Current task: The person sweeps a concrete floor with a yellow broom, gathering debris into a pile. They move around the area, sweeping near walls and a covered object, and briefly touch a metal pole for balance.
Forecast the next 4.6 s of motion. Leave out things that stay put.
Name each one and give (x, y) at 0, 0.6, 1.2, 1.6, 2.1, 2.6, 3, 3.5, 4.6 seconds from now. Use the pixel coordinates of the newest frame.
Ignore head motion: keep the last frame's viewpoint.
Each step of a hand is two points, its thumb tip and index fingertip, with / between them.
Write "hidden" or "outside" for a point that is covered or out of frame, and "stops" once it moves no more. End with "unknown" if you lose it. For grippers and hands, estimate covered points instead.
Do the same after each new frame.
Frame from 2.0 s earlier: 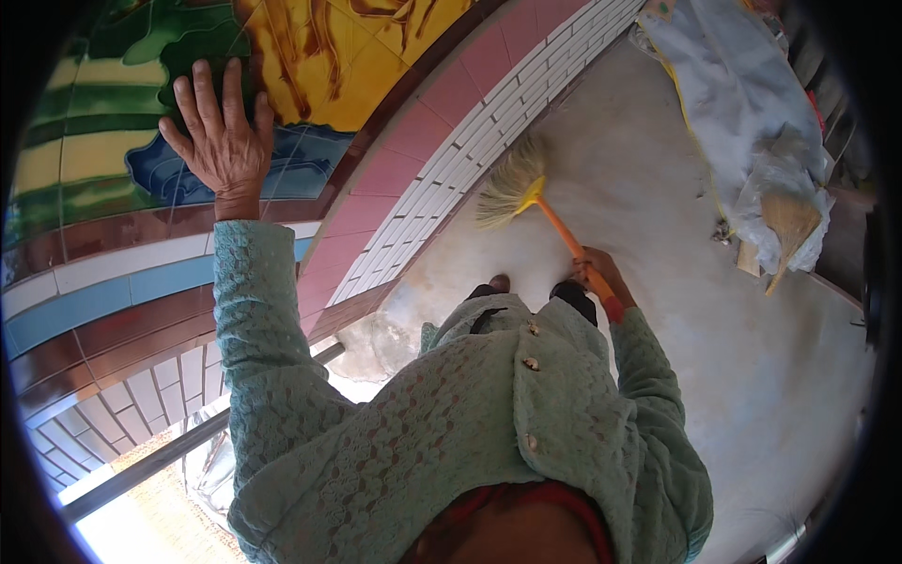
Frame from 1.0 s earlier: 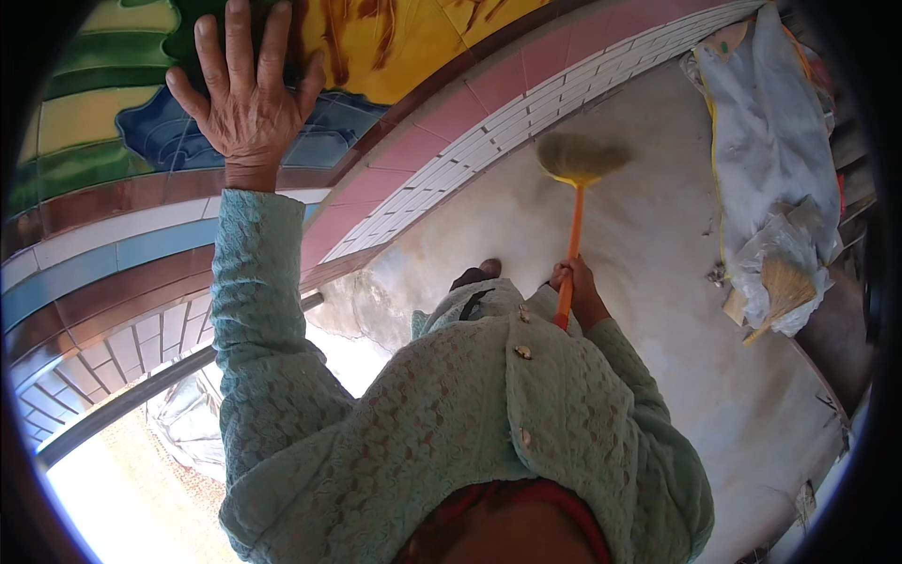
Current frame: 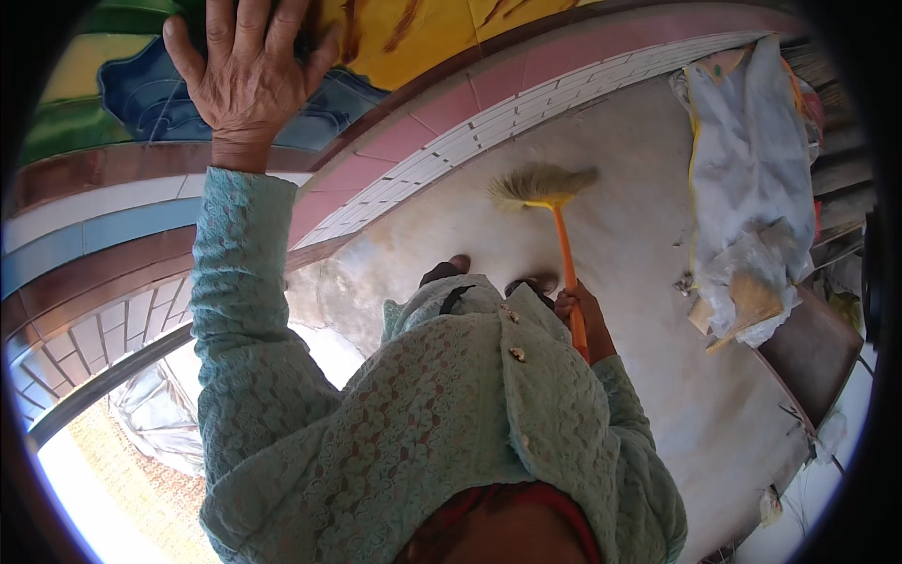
yellow broom with orange handle: (565, 247) (561, 270) (566, 229) (542, 257) (532, 245) (614, 218) (567, 238) (649, 246) (691, 233)
right hand: (569, 288)/(572, 285) (585, 343)/(581, 317) (577, 281)/(574, 263) (581, 348)/(572, 321) (566, 272)/(560, 266) (632, 259)/(631, 253) (596, 296)/(587, 275) (655, 287)/(652, 276) (687, 297)/(688, 280)

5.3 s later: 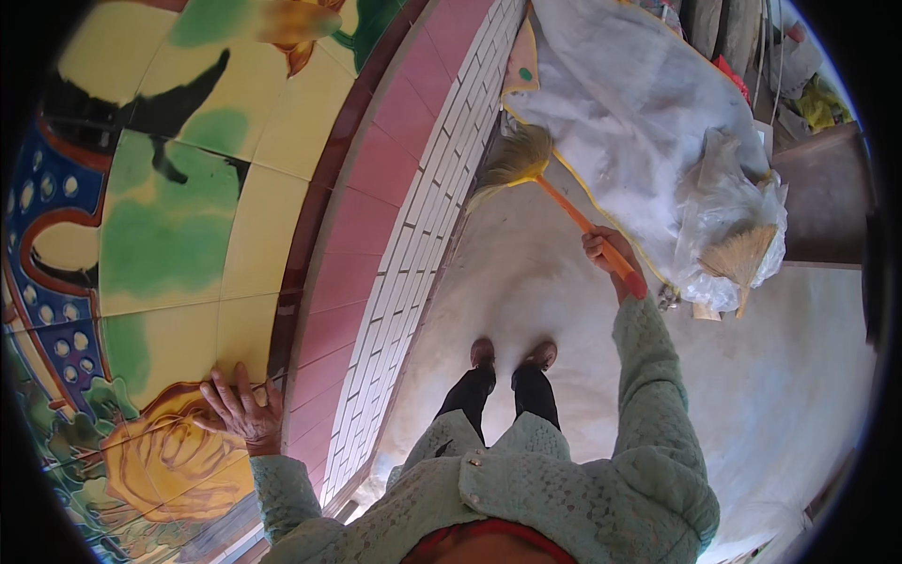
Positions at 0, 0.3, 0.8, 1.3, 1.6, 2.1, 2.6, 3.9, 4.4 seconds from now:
yellow broom with orange handle: (567, 207) (557, 255) (562, 233) (590, 321) (564, 357) (577, 333) (626, 419) (622, 431) (587, 415)
left hand: (265, 382)/(237, 367) (265, 382)/(237, 367) (267, 382)/(237, 366) (291, 374)/(266, 353) (342, 401)/(323, 380) (387, 439)/(384, 424) (400, 429)/(395, 415) (393, 409)/(388, 397) (407, 395)/(404, 384)
right hand: (591, 230)/(586, 235) (578, 303)/(574, 302) (581, 264)/(575, 266) (604, 367)/(601, 370) (561, 414)/(559, 415) (582, 364)/(580, 366) (617, 455)/(613, 464) (618, 461)/(616, 461) (586, 469)/(583, 454)

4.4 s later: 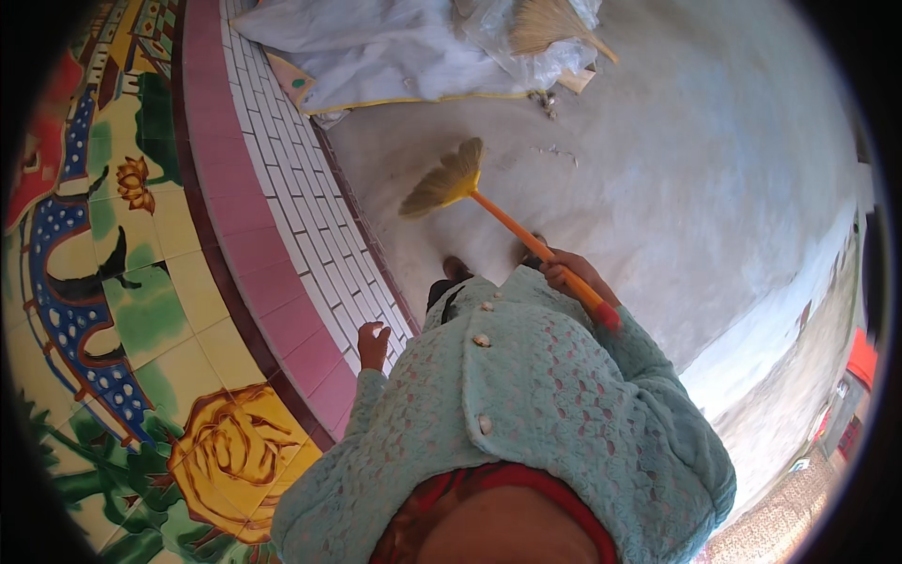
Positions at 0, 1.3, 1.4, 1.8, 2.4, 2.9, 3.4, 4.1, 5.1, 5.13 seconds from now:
yellow broom with orange handle: (505, 220) (568, 211) (590, 211) (662, 194) (629, 149) (635, 150) (644, 152) (657, 163) (622, 195) (618, 198)
left hand: (387, 331)/(381, 327) (401, 300)/(395, 294) (401, 299)/(395, 294) (410, 317)/(406, 311) (406, 253)/(404, 250) (415, 196)/(412, 193) (424, 210)/(422, 203) (417, 211)/(416, 206) (448, 181)/(444, 180) (447, 181)/(443, 180)
right hand: (554, 258)/(543, 250) (590, 251)/(587, 245) (606, 250)/(603, 244) (660, 228)/(660, 224) (633, 176)/(632, 179) (629, 168)/(627, 170) (633, 190)/(633, 188) (650, 201)/(650, 194) (642, 258)/(635, 243) (638, 259)/(632, 244)

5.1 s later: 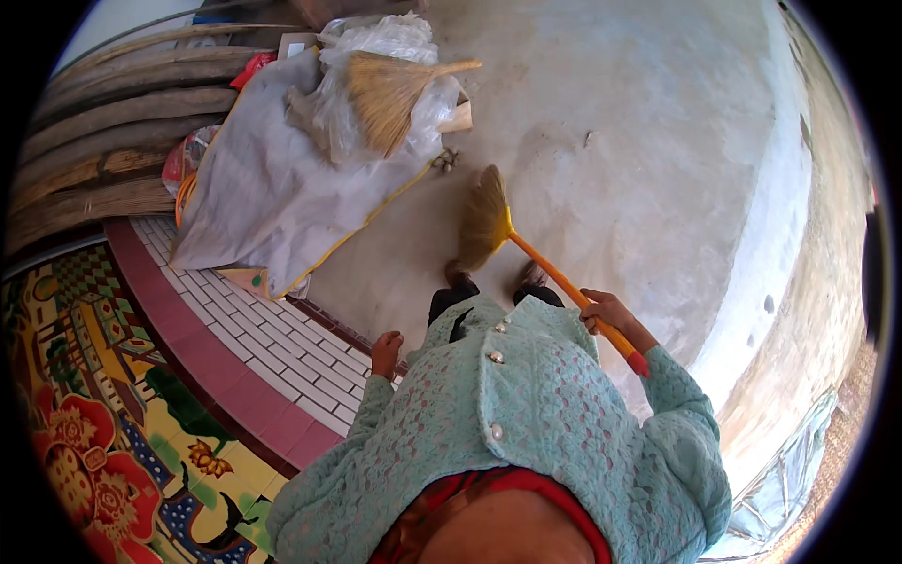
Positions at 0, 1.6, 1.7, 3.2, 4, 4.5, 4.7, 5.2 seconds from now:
yellow broom with orange handle: (543, 262) (586, 189) (608, 170) (694, 146) (657, 73) (608, 118) (633, 86) (629, 93)
left hand: (401, 338)/(400, 334) (372, 334)/(374, 330) (376, 317)/(376, 311) (454, 166)/(450, 171) (497, 196)/(495, 200) (476, 203)/(474, 206) (474, 212)/(472, 214) (490, 187)/(486, 192)
right hand: (586, 313)/(579, 292) (585, 212)/(586, 215) (609, 200)/(610, 200) (702, 197)/(700, 195) (707, 130)/(690, 113) (658, 142)/(646, 136) (671, 123)/(663, 110) (693, 154)/(676, 136)

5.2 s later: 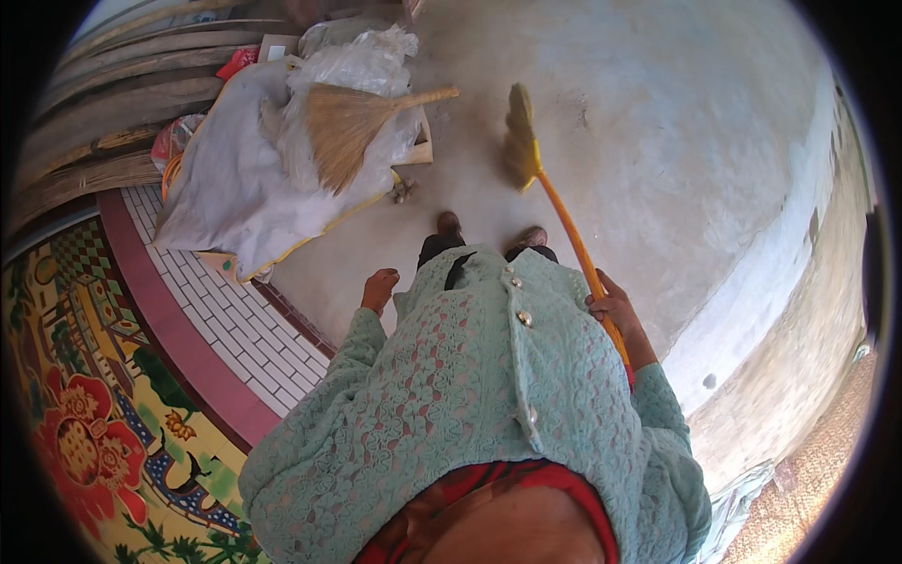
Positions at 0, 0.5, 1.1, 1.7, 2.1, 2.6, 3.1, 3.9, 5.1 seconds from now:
yellow broom with orange handle: (562, 211) (621, 162) (569, 78) (520, 90) (516, 31) (507, 18) (466, 39) (518, 71) (530, 110)
left hand: (396, 275)/(396, 273) (376, 310)/(377, 307) (386, 229)/(386, 226) (382, 256)/(383, 257) (399, 238)/(400, 238) (400, 273)/(399, 274) (398, 275)/(399, 276) (405, 241)/(407, 240) (394, 227)/(396, 224)
right hand: (596, 307)/(599, 269) (640, 220)/(641, 199) (619, 150)/(615, 143) (561, 134)/(553, 125) (572, 88)/(560, 76) (530, 48)/(534, 39) (498, 50)/(491, 46) (578, 114)/(572, 99) (568, 145)/(566, 136)

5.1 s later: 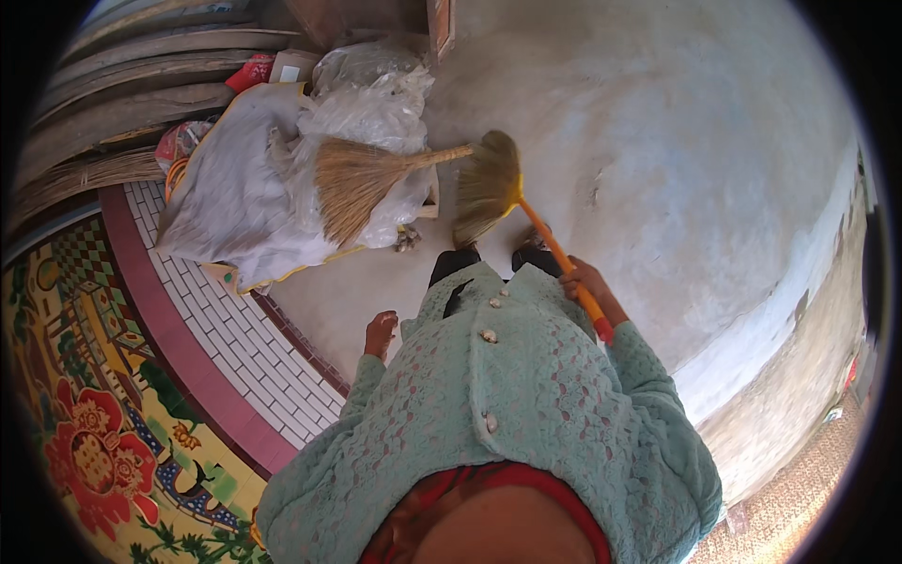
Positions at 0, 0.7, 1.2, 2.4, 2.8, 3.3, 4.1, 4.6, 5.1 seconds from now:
yellow broom with orange handle: (540, 227) (547, 172) (571, 181) (653, 207) (624, 236) (686, 193) (606, 291) (696, 194) (667, 264)
left hand: (395, 321)/(398, 314) (402, 335)/(402, 327) (401, 337)/(402, 331) (403, 263)/(405, 258) (436, 226)/(434, 217) (446, 207)/(444, 204) (434, 139)/(434, 138) (427, 134)/(427, 133) (438, 148)/(438, 148)
right hand: (565, 278)/(568, 256) (567, 229)/(564, 199) (581, 246)/(587, 219) (640, 290)/(655, 263) (631, 287)/(634, 265) (668, 271)/(678, 254) (604, 293)/(601, 294) (675, 219)/(675, 218) (651, 275)/(652, 278)

